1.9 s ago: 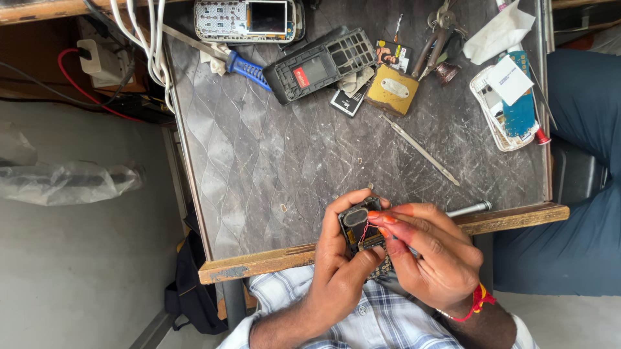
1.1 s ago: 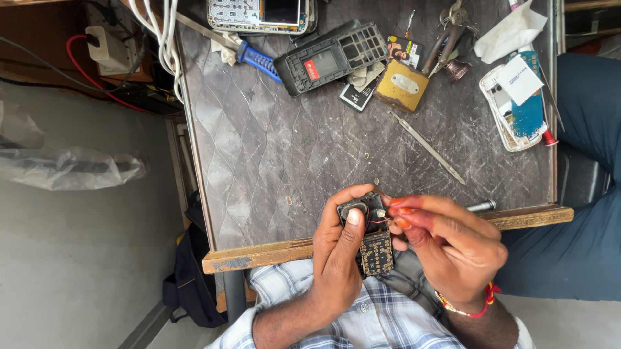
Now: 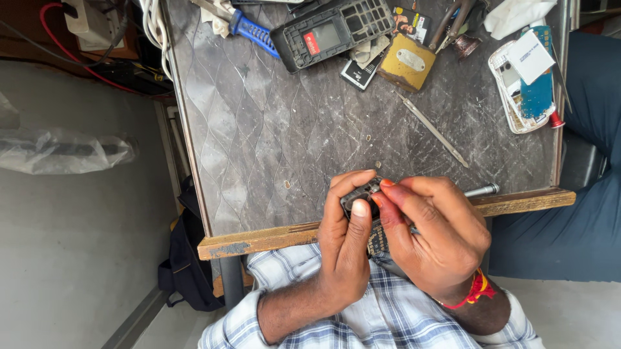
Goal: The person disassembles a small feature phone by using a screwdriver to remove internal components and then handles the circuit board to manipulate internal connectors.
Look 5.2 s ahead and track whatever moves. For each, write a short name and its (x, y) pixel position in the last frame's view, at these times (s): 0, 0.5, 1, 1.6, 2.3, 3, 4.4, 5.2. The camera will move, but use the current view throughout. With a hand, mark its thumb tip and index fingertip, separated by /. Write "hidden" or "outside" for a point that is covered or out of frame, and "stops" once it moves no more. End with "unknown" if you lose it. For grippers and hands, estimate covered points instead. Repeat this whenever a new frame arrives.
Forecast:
right hand: (382, 195)/(393, 182) (388, 207)/(380, 195) (377, 239)/(379, 236) (380, 247)/(376, 235) (396, 188)/(393, 174) (385, 191)/(385, 183) (382, 205)/(384, 191) (387, 203)/(394, 197)

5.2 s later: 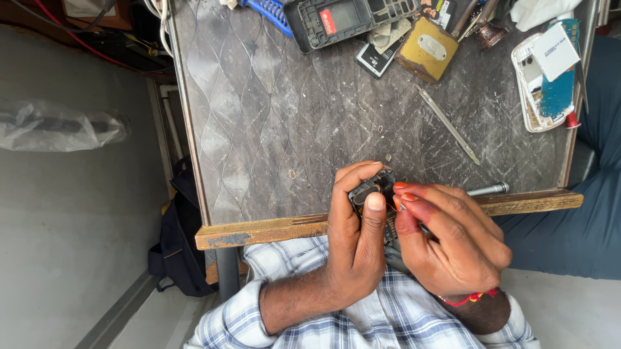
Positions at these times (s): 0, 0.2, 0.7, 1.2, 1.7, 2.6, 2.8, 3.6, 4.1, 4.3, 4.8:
right hand: (404, 198)/(414, 192) (403, 190)/(413, 186) (401, 196)/(399, 183) (400, 188)/(392, 170) (400, 193)/(394, 177) (393, 194)/(385, 175) (393, 194)/(385, 177) (392, 185)/(398, 173) (398, 182)/(404, 177) (390, 188)/(397, 177) (388, 183)/(396, 177)

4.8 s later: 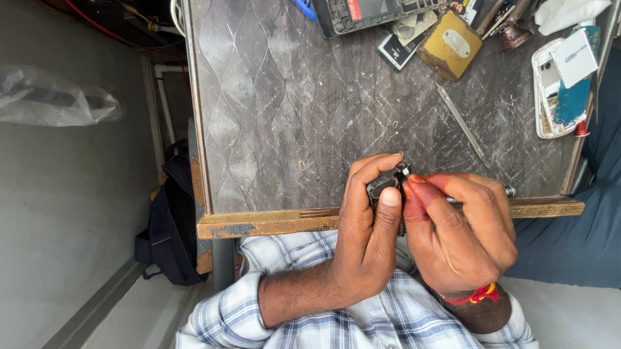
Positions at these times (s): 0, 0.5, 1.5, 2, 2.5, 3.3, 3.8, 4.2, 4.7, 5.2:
left hand: (390, 190)/(395, 164) (390, 190)/(394, 164) (380, 205)/(382, 164) (382, 200)/(383, 164) (382, 191)/(386, 158) (381, 189)/(384, 155) (382, 187)/(386, 154) (382, 186)/(386, 153) (381, 187)/(385, 154) (388, 186)/(393, 154)
right hand: (408, 183)/(420, 177) (406, 183)/(414, 173) (399, 211)/(395, 176) (407, 191)/(404, 166) (405, 175)/(420, 167) (399, 179)/(407, 168) (400, 175)/(408, 166) (399, 175)/(405, 164) (400, 188)/(399, 166) (433, 189)/(404, 171)

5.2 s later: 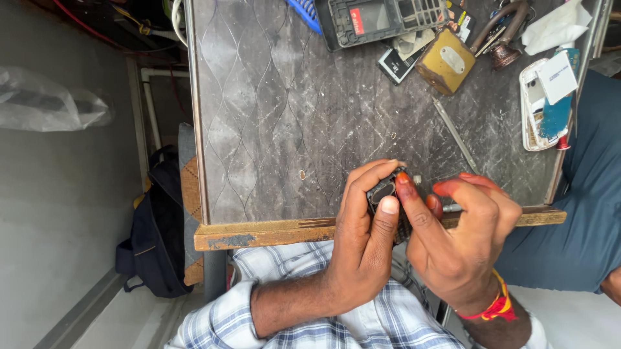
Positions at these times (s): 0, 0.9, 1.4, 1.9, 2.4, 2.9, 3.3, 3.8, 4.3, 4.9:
opened black feature phone with circuit board: (394, 204) (401, 209) (398, 210) (405, 210) (407, 210) (404, 214) (401, 214) stops
left hand: (389, 199)/(393, 168) (398, 200)/(402, 166) (387, 192)/(395, 164) (395, 190)/(401, 163) (399, 192)/(406, 165) (397, 196)/(407, 166) (395, 197)/(406, 168) (393, 194)/(402, 166) stops
right hand: (430, 202)/(403, 184) (414, 185)/(419, 165) (440, 185)/(426, 163) (421, 198)/(422, 182) (432, 197)/(435, 181) (426, 198)/(433, 180) (419, 192)/(428, 178) (414, 185)/(428, 177) (415, 178)/(426, 168) (417, 180)/(426, 166)

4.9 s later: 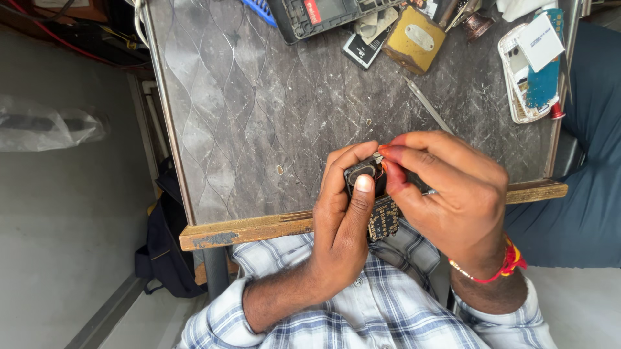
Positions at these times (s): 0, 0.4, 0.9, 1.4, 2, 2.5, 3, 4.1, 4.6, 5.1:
left hand: (365, 178)/(373, 148) (365, 179)/(375, 149) (366, 184)/(373, 154) (364, 186)/(370, 158) (366, 185)/(375, 159) (370, 191)/(370, 159) (367, 197)/(366, 161) (326, 170)/(359, 136) (325, 170)/(355, 135) (324, 175)/(353, 137)
right hand: (391, 162)/(395, 146) (389, 167)/(394, 150) (382, 168)/(395, 157) (381, 169)/(393, 161) (394, 168)/(399, 153) (391, 178)/(401, 164) (381, 181)/(392, 169) (403, 207)/(411, 185) (370, 228)/(396, 196) (369, 230)/(394, 199)

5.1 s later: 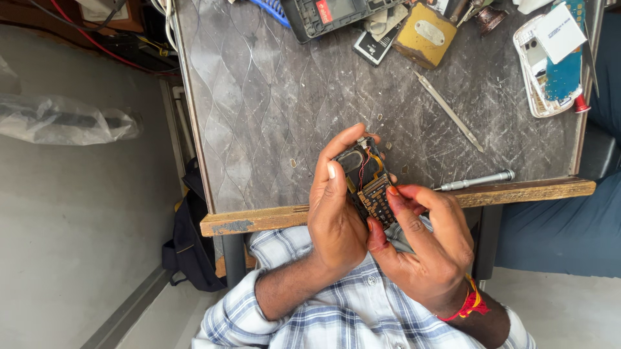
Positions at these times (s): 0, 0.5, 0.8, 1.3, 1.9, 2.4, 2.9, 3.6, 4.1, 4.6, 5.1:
opened black feature phone with circuit board: (368, 184) (367, 184) (366, 185) (366, 188) (366, 191) (359, 183) (354, 179) (361, 186) stops
left hand: (325, 164)/(356, 129) (323, 164)/(355, 130) (384, 179)/(357, 134) (360, 170)/(355, 136) (363, 167)/(351, 134) (383, 172)/(343, 122) (376, 171)/(332, 120) (379, 172)/(340, 124) (381, 181)/(338, 123) (385, 184)/(339, 126) (384, 177)/(339, 126)
right hand: (371, 220)/(394, 189) (370, 221)/(387, 198) (376, 224)/(387, 201) (372, 234)/(399, 196) (380, 237)/(401, 191) (408, 227)/(407, 198) (396, 228)/(403, 206) (399, 223)/(412, 208) (407, 227)/(421, 208) (407, 234)/(420, 222) (402, 235)/(411, 230)

